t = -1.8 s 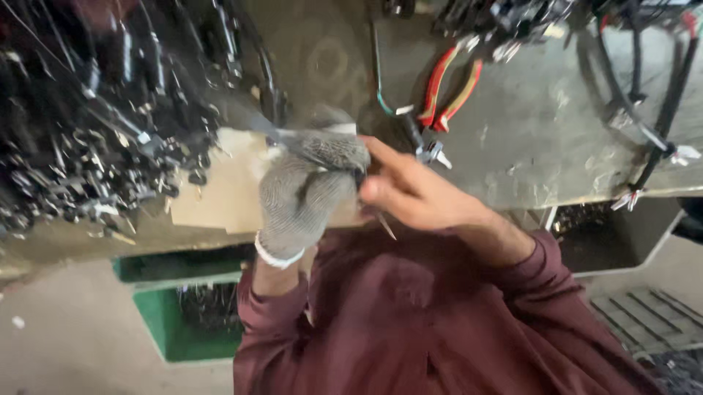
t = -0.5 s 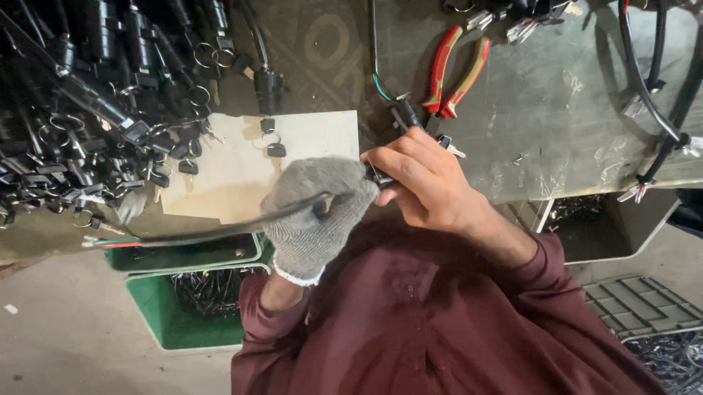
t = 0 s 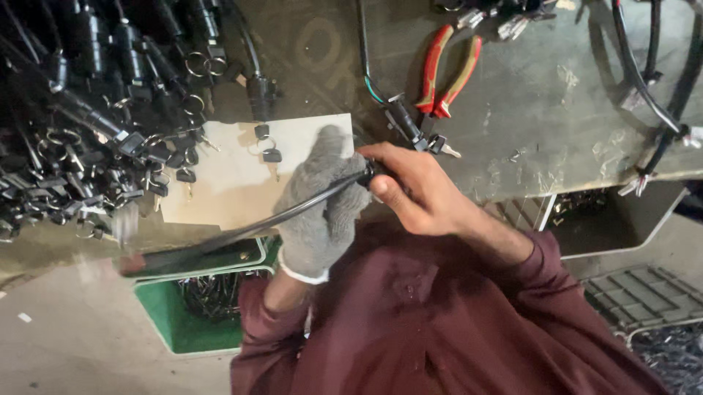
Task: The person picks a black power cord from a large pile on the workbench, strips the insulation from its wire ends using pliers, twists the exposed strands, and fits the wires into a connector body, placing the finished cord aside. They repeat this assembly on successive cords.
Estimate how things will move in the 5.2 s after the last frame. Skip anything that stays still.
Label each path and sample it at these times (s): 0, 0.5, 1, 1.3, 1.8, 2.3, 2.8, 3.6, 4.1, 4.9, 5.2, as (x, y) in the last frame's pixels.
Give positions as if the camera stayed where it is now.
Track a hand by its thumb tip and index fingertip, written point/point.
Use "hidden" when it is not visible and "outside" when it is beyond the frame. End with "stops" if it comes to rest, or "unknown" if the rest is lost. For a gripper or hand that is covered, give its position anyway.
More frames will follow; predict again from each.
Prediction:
red and yellow needle-nose pliers: (439, 93) (439, 93) (439, 93) (439, 93) (515, 82) (412, 177) (405, 162) (405, 185) (421, 186) (532, 57) (532, 57)
black cord with key switch: (313, 201) (304, 190) (312, 158) (305, 114) (339, 130) (403, 146) (380, 134) (411, 128) (456, 169) (62, 92) hidden
black cord with key switch: (370, 86) (370, 86) (370, 86) (370, 86) (370, 86) (370, 86) (370, 86) (370, 86) (370, 86) (354, 80) (345, 118)
left hand: (361, 181)/(352, 154) (367, 197)/(372, 160) (372, 191)/(376, 182) (332, 170)/(343, 145) (334, 197)/(345, 171) (343, 206)/(340, 146) (392, 207)/(349, 142) (355, 186)/(338, 158) (399, 254)/(387, 185) (197, 126)/(117, 98) (350, 184)/(360, 142)
right hand: (374, 186)/(362, 162) (373, 189)/(362, 185) (380, 199)/(359, 179) (368, 233)/(366, 151) (489, 108)/(525, 78) (388, 161)/(396, 132) (399, 166)/(404, 134) (403, 195)/(403, 166) (390, 189)/(408, 168) (361, 136)/(408, 83) (362, 205)/(355, 164)

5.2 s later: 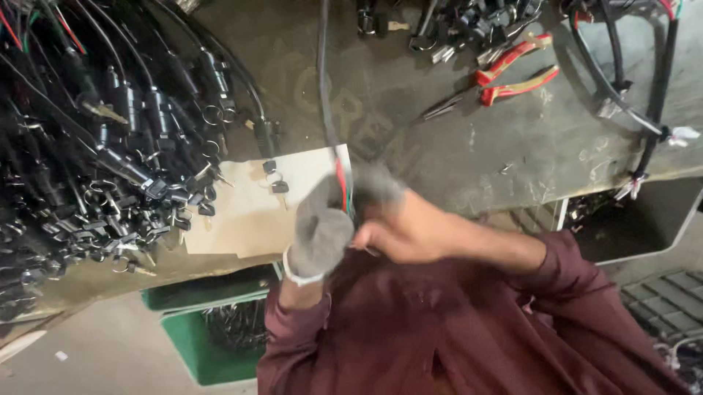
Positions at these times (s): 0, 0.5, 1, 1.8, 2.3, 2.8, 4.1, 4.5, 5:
red and yellow needle-nose pliers: (500, 82) (500, 82) (500, 82) (500, 82) (500, 82) (500, 82) (500, 82) (508, 130) (402, 190)
black cord with key switch: (334, 154) (328, 159) (316, 221) (353, 137) (306, 208) (319, 193) (295, 126) (367, 144) (407, 159)
left hand: (346, 208)/(354, 170) (364, 187)/(360, 179) (353, 216)/(350, 223) (325, 208)/(355, 185) (364, 203)/(331, 173) (379, 201)/(368, 174) (339, 178)/(345, 153) (358, 203)/(371, 184) (371, 227)/(357, 174)
right hand: (360, 226)/(353, 189) (367, 223)/(359, 237) (364, 234)/(377, 218) (442, 153)/(436, 127) (383, 191)/(377, 158) (390, 194)/(378, 167) (412, 170)/(439, 102) (475, 152)/(483, 132) (377, 181)/(398, 169)

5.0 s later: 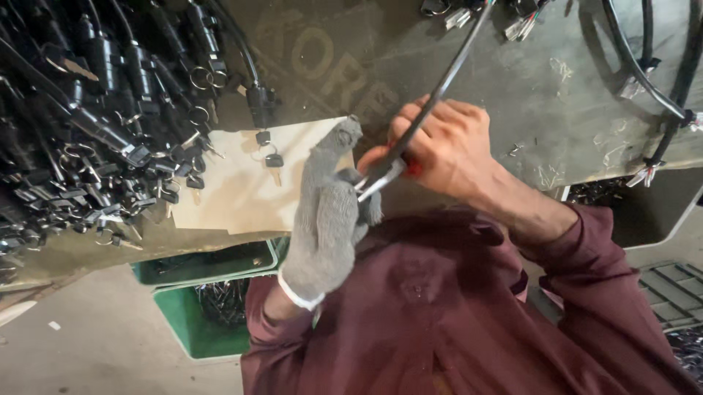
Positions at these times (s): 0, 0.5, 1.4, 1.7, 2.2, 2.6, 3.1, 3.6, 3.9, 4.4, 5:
red and yellow needle-nose pliers: (404, 165) (400, 168) (415, 179) (392, 168) (427, 79) stops
black cord with key switch: (412, 129) (371, 127) (425, 155) (391, 120) hidden hidden hidden hidden hidden hidden hidden
black cord with key switch: hidden hidden hidden hidden hidden hidden (380, 117) (340, 189) (342, 176) (452, 204) (320, 170)
left hand: (369, 204)/(356, 147) (381, 193)/(336, 143) (381, 221)/(376, 153) (374, 192)/(343, 133) (152, 136)/(26, 135) (399, 146)/(384, 99) (381, 196)/(376, 171) (226, 184)/(283, 167) (360, 180)/(375, 158) (409, 213)/(408, 187) (349, 164)/(342, 143)
right hand: (377, 157)/(401, 144) (391, 174)/(400, 150) (389, 174)/(403, 155) (383, 173)/(392, 149) unknown

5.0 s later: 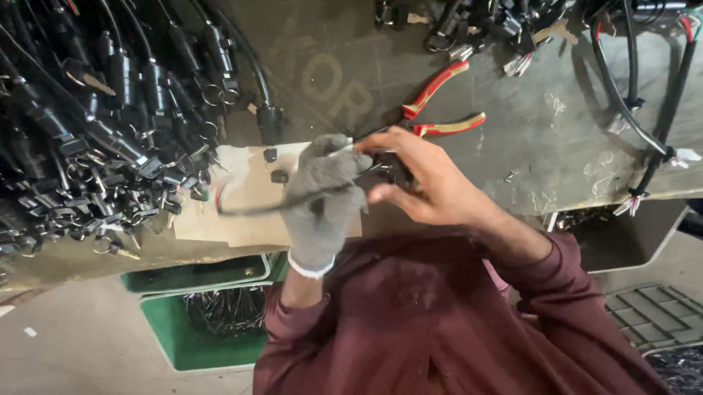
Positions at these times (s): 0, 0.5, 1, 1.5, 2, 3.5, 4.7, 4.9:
red and yellow needle-nose pliers: (428, 114) (428, 114) (428, 114) (428, 114) (428, 114) (428, 114) (419, 183) (415, 188)
black cord with key switch: (324, 192) (308, 209) (336, 121) (345, 254) (327, 112) (324, 115) (420, 151) (409, 159)
left hand: (353, 188)/(346, 167) (382, 203)/(369, 178) (380, 183)/(359, 147) (387, 251)/(392, 225) (370, 179)/(367, 147) (389, 202)/(368, 143) (374, 208)/(355, 155) (390, 238)/(358, 165)
right hand: (382, 201)/(375, 147) (387, 195)/(381, 164) (387, 180)/(382, 182) (396, 257)/(388, 253) (382, 176)/(382, 147) (390, 211)/(390, 211) (390, 176)/(412, 160) (390, 189)/(402, 166)

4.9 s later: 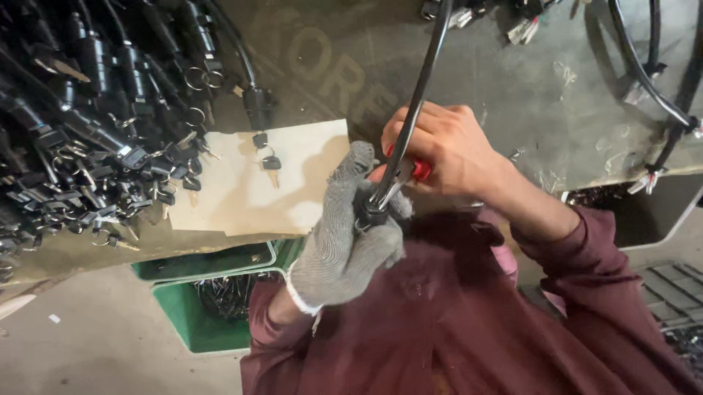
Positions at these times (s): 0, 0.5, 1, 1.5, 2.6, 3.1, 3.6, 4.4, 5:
red and yellow needle-nose pliers: (411, 168) (409, 166) (410, 182) (413, 174) (416, 111) (423, 102) stops
black cord with key switch: (404, 137) (400, 122) (401, 119) (421, 140) (149, 190) hidden hidden hidden hidden
black cord with key switch: hidden hidden hidden hidden hidden hidden (571, 62) (355, 197) (501, 264)
left hand: (386, 222)/(349, 145) (384, 196)/(343, 158) (368, 192)/(356, 160) (399, 233)/(380, 165) (169, 194)/(169, 163) (367, 168)/(345, 119) (464, 176)/(423, 117) (313, 199)/(336, 182) (489, 277)/(501, 260)
right hand: (388, 170)/(399, 145) (389, 169)/(414, 148) (399, 191)/(408, 167) (377, 171)/(394, 153) (412, 136)/(425, 78) unknown

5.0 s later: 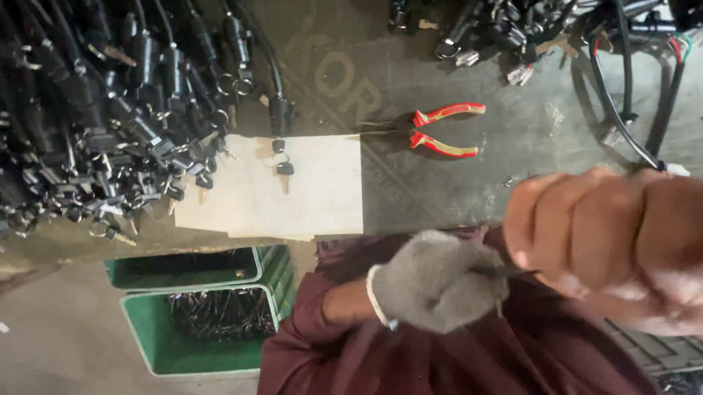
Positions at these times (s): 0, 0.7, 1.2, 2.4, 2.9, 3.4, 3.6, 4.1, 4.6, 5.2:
red and yellow needle-nose pliers: (428, 129) (428, 129) (428, 129) (428, 129) (426, 124) (430, 172) (418, 177) (418, 181) (418, 188) (408, 193)
black cord with key switch: (500, 271) (327, 180) (319, 174) (346, 172) (328, 104) (420, 147) (425, 153) (434, 163) (409, 143) (411, 142)
left hand: (485, 289)/(497, 273) (373, 171)/(365, 150) (389, 188)/(378, 163) (396, 208)/(397, 194) (347, 169)/(352, 146) (406, 219)/(392, 165) (404, 227)/(376, 149) (394, 229)/(384, 157) (391, 204)/(361, 161) (388, 209)/(375, 160)
right hand: (669, 296)/(647, 284) (395, 195)/(384, 153) (397, 188)/(393, 155) (394, 218)/(382, 221) (395, 174)/(430, 108) (410, 179)/(403, 152) (387, 178)/(408, 158) (394, 177)/(418, 167) (415, 192)/(425, 175) (402, 201)/(411, 177)

